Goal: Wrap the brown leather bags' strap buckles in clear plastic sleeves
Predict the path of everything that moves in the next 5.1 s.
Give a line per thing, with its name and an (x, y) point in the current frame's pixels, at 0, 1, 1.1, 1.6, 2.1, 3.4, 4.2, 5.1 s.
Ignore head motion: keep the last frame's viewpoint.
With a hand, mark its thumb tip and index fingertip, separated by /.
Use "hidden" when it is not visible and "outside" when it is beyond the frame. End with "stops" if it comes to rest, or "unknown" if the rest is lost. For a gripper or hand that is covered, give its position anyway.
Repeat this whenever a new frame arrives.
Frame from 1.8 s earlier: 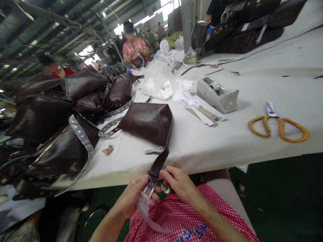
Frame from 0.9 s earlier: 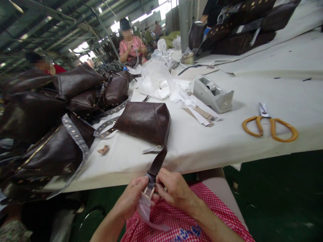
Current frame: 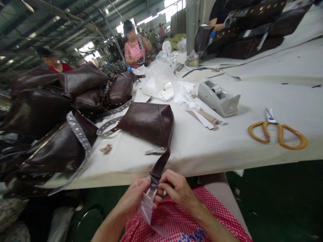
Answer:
brown leather bag with studded strap: (149, 123) (149, 123) (149, 123) (148, 124) (145, 125) (98, 105) (91, 101) (87, 121)
clear plastic sleeve: (147, 205) (146, 201) (146, 201) (144, 201) (137, 197) (37, 158) (34, 144) (42, 83)
left hand: (153, 178)/(159, 187) (151, 181)/(157, 184) (151, 181)/(158, 183) (151, 183)/(157, 187) (143, 178)/(149, 186) (52, 138)/(68, 140) (46, 134)/(63, 133) (56, 102)/(74, 106)
right hand: (162, 184)/(164, 189) (164, 177)/(163, 182) (164, 177)/(163, 182) (163, 178)/(160, 183) (159, 166)/(149, 163) (86, 135)/(100, 128) (81, 122)/(96, 124) (68, 86)/(87, 96)

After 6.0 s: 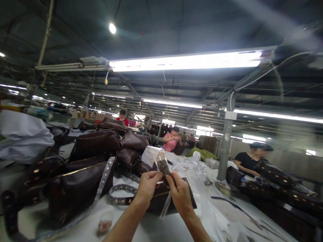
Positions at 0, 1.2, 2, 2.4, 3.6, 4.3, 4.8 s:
brown leather bag with studded strap: (164, 198) (168, 196) outside outside outside outside outside
clear plastic sleeve: (157, 161) (142, 210) outside outside outside outside outside
left hand: (165, 173)/(165, 179) (147, 211)/(150, 212) outside outside outside outside outside
right hand: (167, 175)/(167, 182) (171, 201)/(163, 198) outside outside outside outside outside

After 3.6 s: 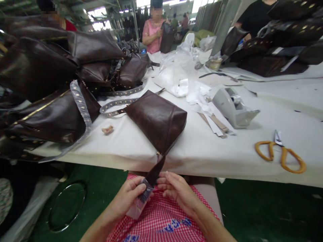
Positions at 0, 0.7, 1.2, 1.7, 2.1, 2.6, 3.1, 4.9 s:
clear plastic sleeve: (140, 200) (142, 202) (143, 205) (145, 204) (145, 199) (145, 197) (147, 196) hidden
left hand: (149, 186)/(151, 188) (153, 186)/(156, 185) (154, 184)/(157, 181) (154, 181)/(158, 183) (153, 179)/(155, 186) (153, 179)/(156, 181) (159, 178)/(158, 176) unknown
right hand: (165, 173)/(160, 177) (161, 168)/(162, 173) (157, 180)/(160, 178) (157, 172)/(158, 175) stops

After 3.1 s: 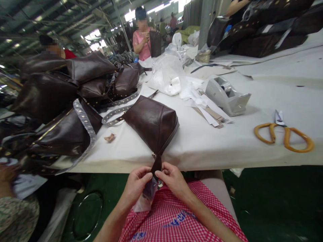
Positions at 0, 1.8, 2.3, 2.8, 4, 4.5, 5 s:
clear plastic sleeve: (147, 194) hidden hidden (149, 191) (144, 198) (150, 188) (150, 185)

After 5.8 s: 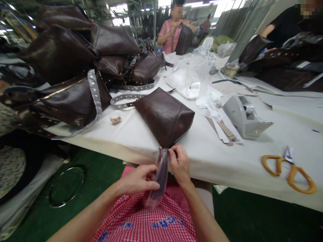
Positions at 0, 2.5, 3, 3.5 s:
brown leather bag with studded strap: (165, 116) hidden hidden (165, 106)
small crumpled tan wad: (116, 120) (111, 127) (106, 125) (101, 123)
left hand: (159, 188)/(160, 180) (113, 127)/(104, 118) (107, 124)/(106, 114) (108, 109)/(117, 108)

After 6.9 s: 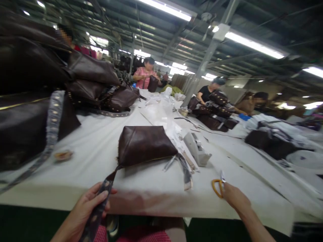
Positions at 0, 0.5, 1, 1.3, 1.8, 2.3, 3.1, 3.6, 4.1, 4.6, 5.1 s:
brown leather bag with studded strap: (145, 145) (143, 151) (141, 152) (137, 150) stops
orange-handled scissors: (220, 186) (197, 186) (162, 185) (143, 181) (142, 187) (145, 180) (140, 181) (140, 185) (138, 183) (139, 182) (139, 186)
left hand: (113, 191)/(115, 190) (107, 203)/(111, 200) (107, 204)/(112, 201) (109, 212)/(116, 205) (110, 215)/(119, 210) (110, 213)/(118, 208) (109, 213)/(118, 209) (109, 212)/(117, 208) (109, 212)/(116, 211) (109, 210)/(116, 210) (106, 208)/(114, 209)

